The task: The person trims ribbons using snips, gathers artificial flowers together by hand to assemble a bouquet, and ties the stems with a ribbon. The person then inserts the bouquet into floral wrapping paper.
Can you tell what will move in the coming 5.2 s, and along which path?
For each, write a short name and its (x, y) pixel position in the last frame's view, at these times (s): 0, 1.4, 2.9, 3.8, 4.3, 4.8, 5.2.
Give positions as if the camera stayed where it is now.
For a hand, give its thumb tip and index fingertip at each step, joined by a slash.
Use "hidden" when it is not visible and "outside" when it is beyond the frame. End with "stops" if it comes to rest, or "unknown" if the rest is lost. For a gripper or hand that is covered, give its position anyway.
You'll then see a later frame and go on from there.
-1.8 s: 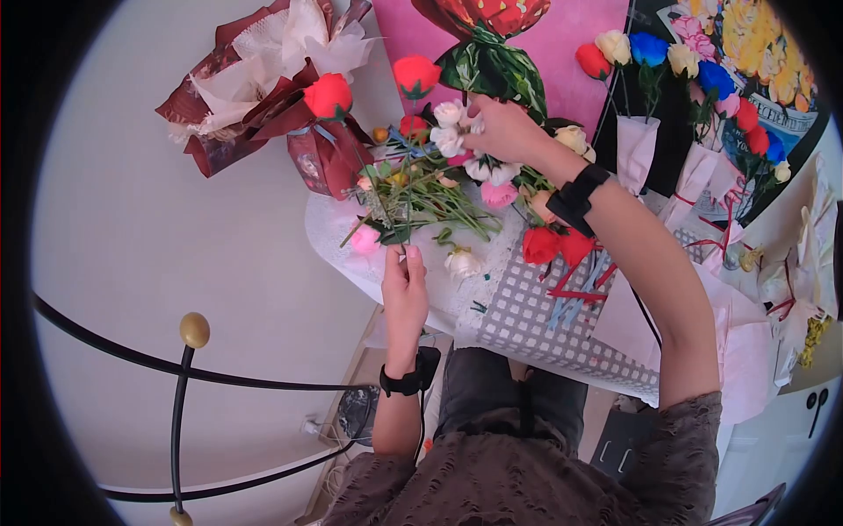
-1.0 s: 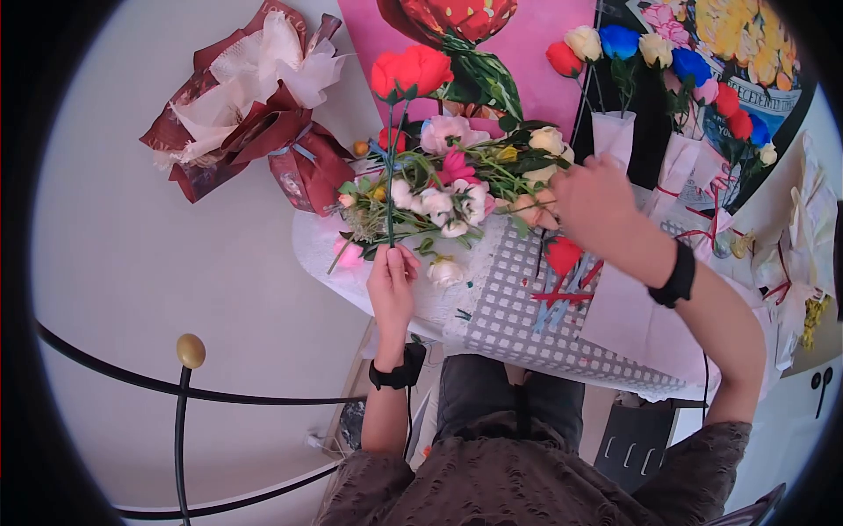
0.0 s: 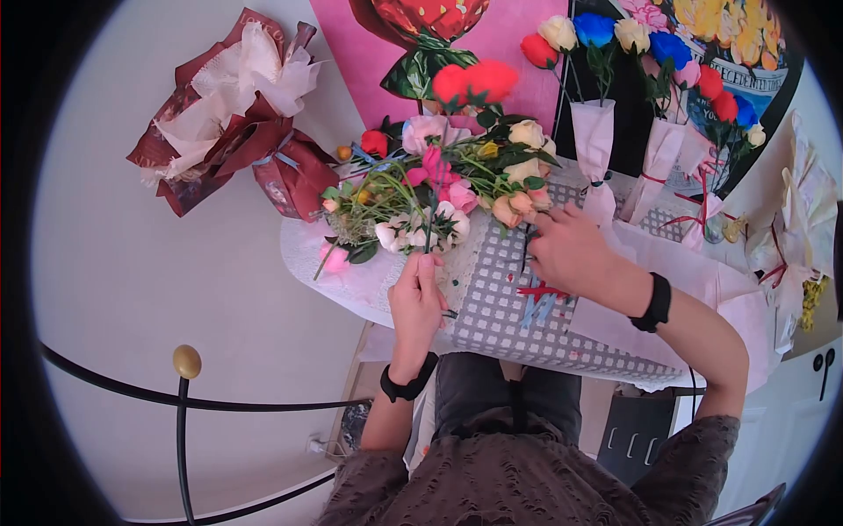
bunch of long-stemmed red roses: (473, 84) (422, 77) (365, 101) (363, 83) (391, 94) (379, 105) (383, 104)
cream calla lily: (523, 171) (523, 171) hidden (610, 80) (596, 159) (577, 227) (577, 227)
small pink rose: (461, 196) (461, 196) (461, 196) (461, 196) (461, 196) (461, 196) (480, 150)
left hand: (429, 258)/(444, 266) (411, 260)/(430, 269) (381, 257)/(398, 266) (372, 251)/(389, 257) (370, 267)/(377, 271) (374, 270)/(385, 281) (379, 268)/(390, 279)
right hand: (536, 266)/(543, 252) (576, 221)/(570, 216) (470, 134)/(472, 131) (533, 115)/(532, 108) (549, 229)/(546, 212) (492, 171)/(493, 164) (519, 127)/(519, 119)

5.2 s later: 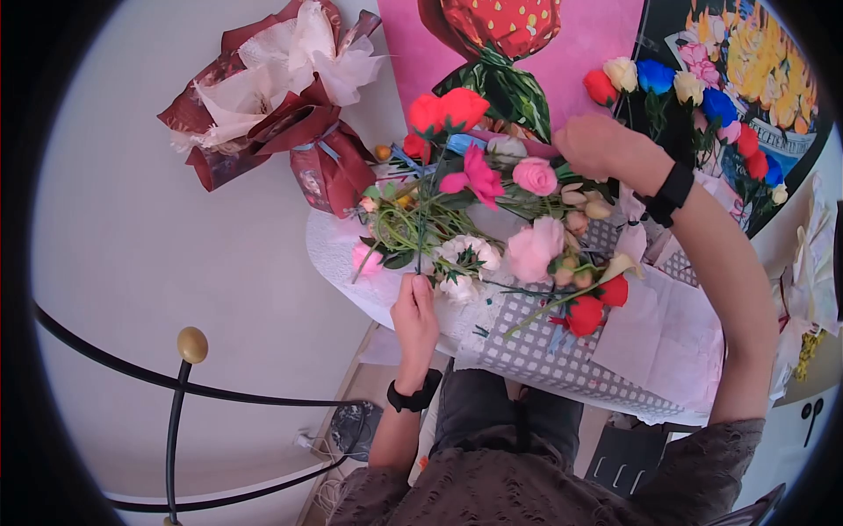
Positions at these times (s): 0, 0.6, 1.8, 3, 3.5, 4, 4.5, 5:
bunch of long-stemmed red roses: (447, 112) (449, 113) (318, 115) (402, 58) (403, 78) (335, 48) (439, 80) (407, 83)
small pink rose: (535, 175) (536, 102) (455, 174) stops
bright pink rose with leaves: (366, 258) (366, 258) (366, 258) (366, 258) (389, 281) (414, 306) (496, 303) (515, 323)
magenta flower: (474, 176) (484, 214) hidden (494, 207) (520, 179) (492, 123) (523, 148) (523, 148)
left hand: (420, 278)/(427, 290) (422, 275)/(430, 289) (370, 286)/(387, 299) (368, 249)/(346, 260) (391, 251)/(374, 260) (389, 250)/(373, 262) (445, 269)/(423, 280) (440, 268)/(423, 278)
right hand: (575, 160)/(576, 152) (613, 131)/(610, 120) (433, 218)/(450, 190) (507, 174)/(516, 153) (461, 260)/(462, 243) (507, 216)/(511, 211) (591, 166)/(598, 163) (575, 197)/(578, 195)

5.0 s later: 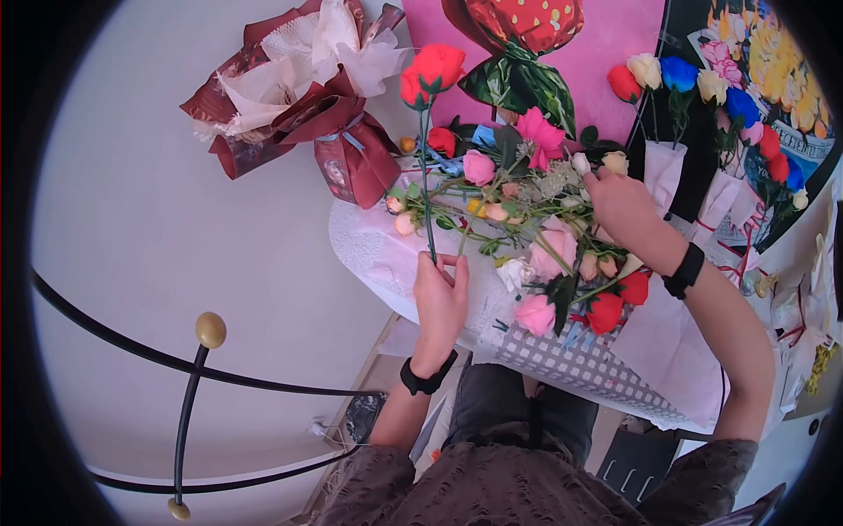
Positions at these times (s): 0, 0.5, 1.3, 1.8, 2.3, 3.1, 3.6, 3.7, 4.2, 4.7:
bunch of long-stemmed red roses: (432, 75) (417, 98) (382, 105) (396, 103) (378, 94) (386, 81) (441, 103) (428, 99) (457, 116) (477, 113)
white blossom spray: (577, 175) (577, 175) (520, 123) (550, 102) (534, 139) (510, 162) stops
bright pink rose with leaves: (533, 313) (533, 313) (533, 313) (533, 313) (533, 313) (533, 313) (488, 265) (458, 187) (542, 216) (578, 249)
large pale pink rose: (553, 250) (553, 250) (553, 250) (553, 250) (553, 250) (553, 250) (539, 221) (526, 197) (558, 169) (562, 183)
magenta flower: (540, 137) (540, 137) (540, 137) (540, 137) (540, 137) (540, 137) (539, 162) (517, 143) (529, 133) (526, 157)
left hand: (462, 260)/(445, 269) (464, 267)/(435, 272) (442, 256)/(416, 267) (448, 259)/(422, 269) (439, 270)/(415, 282) (434, 262)/(410, 274) (441, 258)/(419, 256) (439, 263)/(421, 264) (456, 278)/(440, 287) (446, 280)/(451, 292)
right hand: (599, 193)/(602, 192) (570, 123)/(569, 115) (553, 111)/(552, 107) (569, 72)/(559, 67) (530, 108)/(522, 103) (595, 187)/(593, 170) (582, 222)/(584, 207) (565, 198)/(570, 187) (590, 143)/(587, 136) (562, 214)/(560, 215)

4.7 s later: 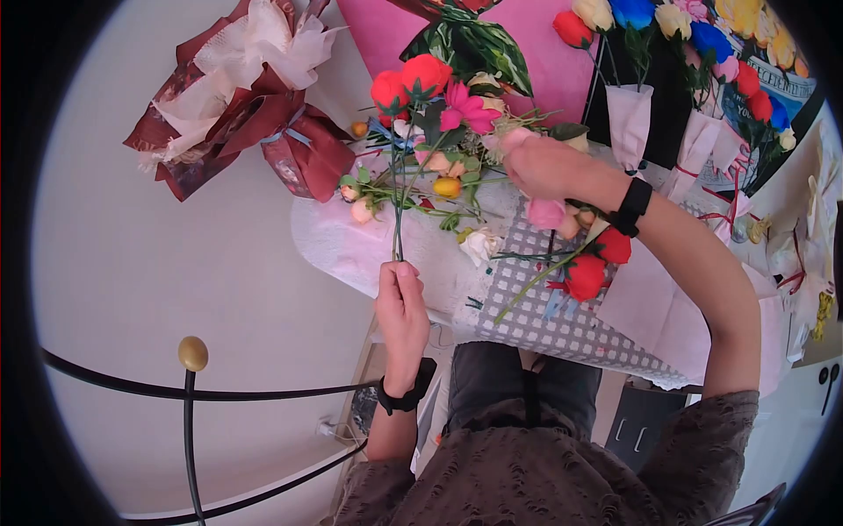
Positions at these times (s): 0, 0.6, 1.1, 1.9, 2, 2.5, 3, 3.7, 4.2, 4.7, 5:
bunch of long-stemmed red roses: (411, 83) (421, 62) (424, 78) (436, 84) (426, 79) (414, 85) (410, 82) (638, 76) (636, 75) (741, 156) (772, 172)
bright pink rose with leaves: (545, 212) (572, 221) (586, 212) (610, 198) (607, 190) (613, 178) stops
large pale pink rose: (519, 142) (515, 141) (505, 129) (512, 139) stops
long-stemmed cream rose: (576, 142) (576, 142) (576, 142) (576, 142) (576, 142) hidden hidden (651, 144) (733, 158) (753, 187) (782, 199)
left hand: (404, 265)/(412, 277) (406, 272)/(422, 273) (408, 272)/(421, 272) (411, 273)/(425, 274) (411, 268)/(425, 269) (412, 267)/(424, 268) (407, 265)/(421, 271) (535, 284)/(549, 287) (554, 291)/(560, 287) (605, 326)/(612, 318) (618, 339)/(625, 319)
right hand: (524, 175)/(522, 177) (532, 219)/(533, 177) (538, 147)/(539, 131) (562, 170)/(564, 163) (567, 158)/(576, 157) (521, 183)/(528, 173) (576, 192)/(578, 188) (651, 219)/(642, 202) (723, 227)/(729, 219) (684, 266)/(667, 278) (717, 268)/(694, 273)

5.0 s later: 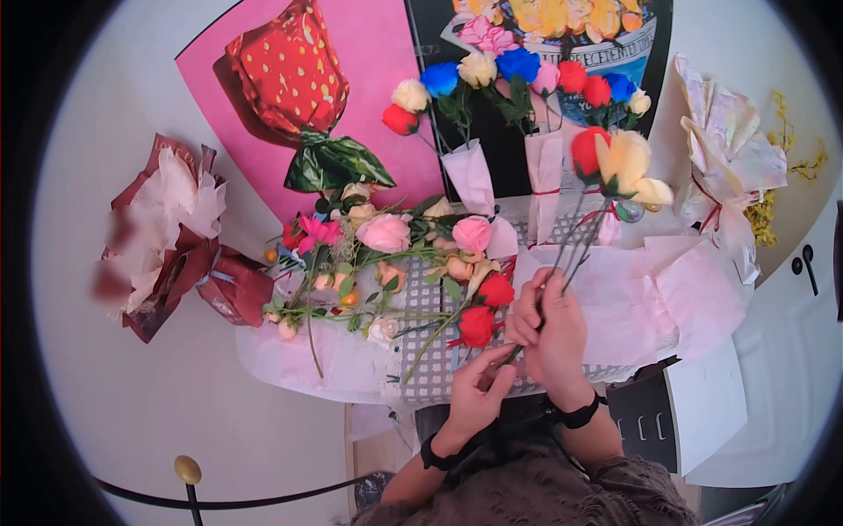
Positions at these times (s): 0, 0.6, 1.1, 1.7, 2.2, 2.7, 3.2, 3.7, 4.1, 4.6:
bunch of long-stemmed red roses: (595, 155) (594, 158) (608, 176) (630, 197) (600, 243) (596, 251) (666, 184) (659, 175) (674, 165) (655, 194)
long-stemmed cream rose: (630, 167) (630, 186) (641, 209) (647, 211) (616, 258) (613, 265) (696, 214) (691, 227) (702, 216) (679, 238)
left hand: (508, 366)/(510, 348) (516, 362)/(514, 360) (502, 365)/(509, 369) (514, 388)/(517, 346) (528, 375)/(523, 355) (544, 377)/(539, 360) (534, 367)/(537, 345) (517, 368)/(523, 384) (530, 385)/(533, 403) (506, 408)/(507, 412)
right hand: (558, 274)/(534, 289) (563, 293)/(538, 316) (573, 285)/(536, 288) (621, 234)/(605, 255) (622, 253)/(620, 269) (620, 257)/(621, 271) (630, 258)/(599, 281) (592, 305)/(548, 318) (546, 337)/(531, 356) (528, 337)/(523, 369)

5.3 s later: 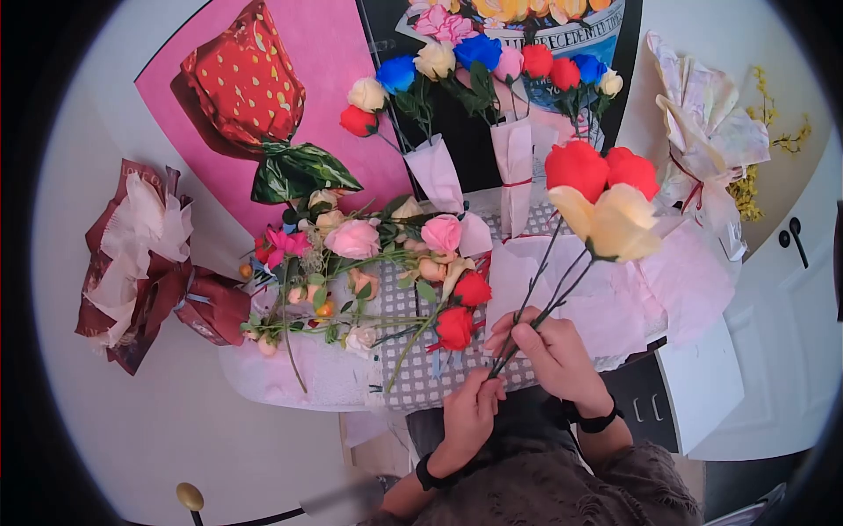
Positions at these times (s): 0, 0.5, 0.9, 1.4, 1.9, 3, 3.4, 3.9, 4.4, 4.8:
bunch of long-stemmed red roses: (599, 172) (543, 190) (569, 181) (632, 163) (647, 170) (501, 161) (606, 141) (614, 149) (622, 156) (603, 156)
bright pink rose with leaves: (441, 234) (441, 234) (441, 234) (441, 234) (409, 210) (445, 285) (446, 276) (412, 247) stops
large pale pink rose: (353, 239) (353, 239) (353, 239) (353, 239) (353, 239) (353, 239) (353, 239) (353, 239) (353, 239) (313, 196)
long-stemmed cream rose: (611, 222) (605, 231) (613, 222) (661, 221) (672, 226) (547, 221) (625, 210) (632, 217) (638, 223) (627, 223)
cream rose with leaves: (407, 209) (407, 209) (407, 209) (407, 209) (407, 209) (407, 209) (407, 209) (407, 209) (406, 208) (295, 107)
left hand: (494, 382)/(500, 382) (504, 387)/(510, 391) (498, 412)/(501, 411) (380, 243)/(385, 218) (359, 213)/(359, 207) (452, 349)/(453, 343) (369, 335)/(373, 320) (339, 253)/(343, 228) (370, 232)/(373, 211) (317, 143)/(315, 136)
right hand: (517, 328)/(500, 330) (515, 360)/(494, 351) (505, 369)/(503, 368) (536, 325)/(535, 331) (545, 327)/(542, 328) (470, 337)/(469, 333) (504, 310)/(499, 314) unknown

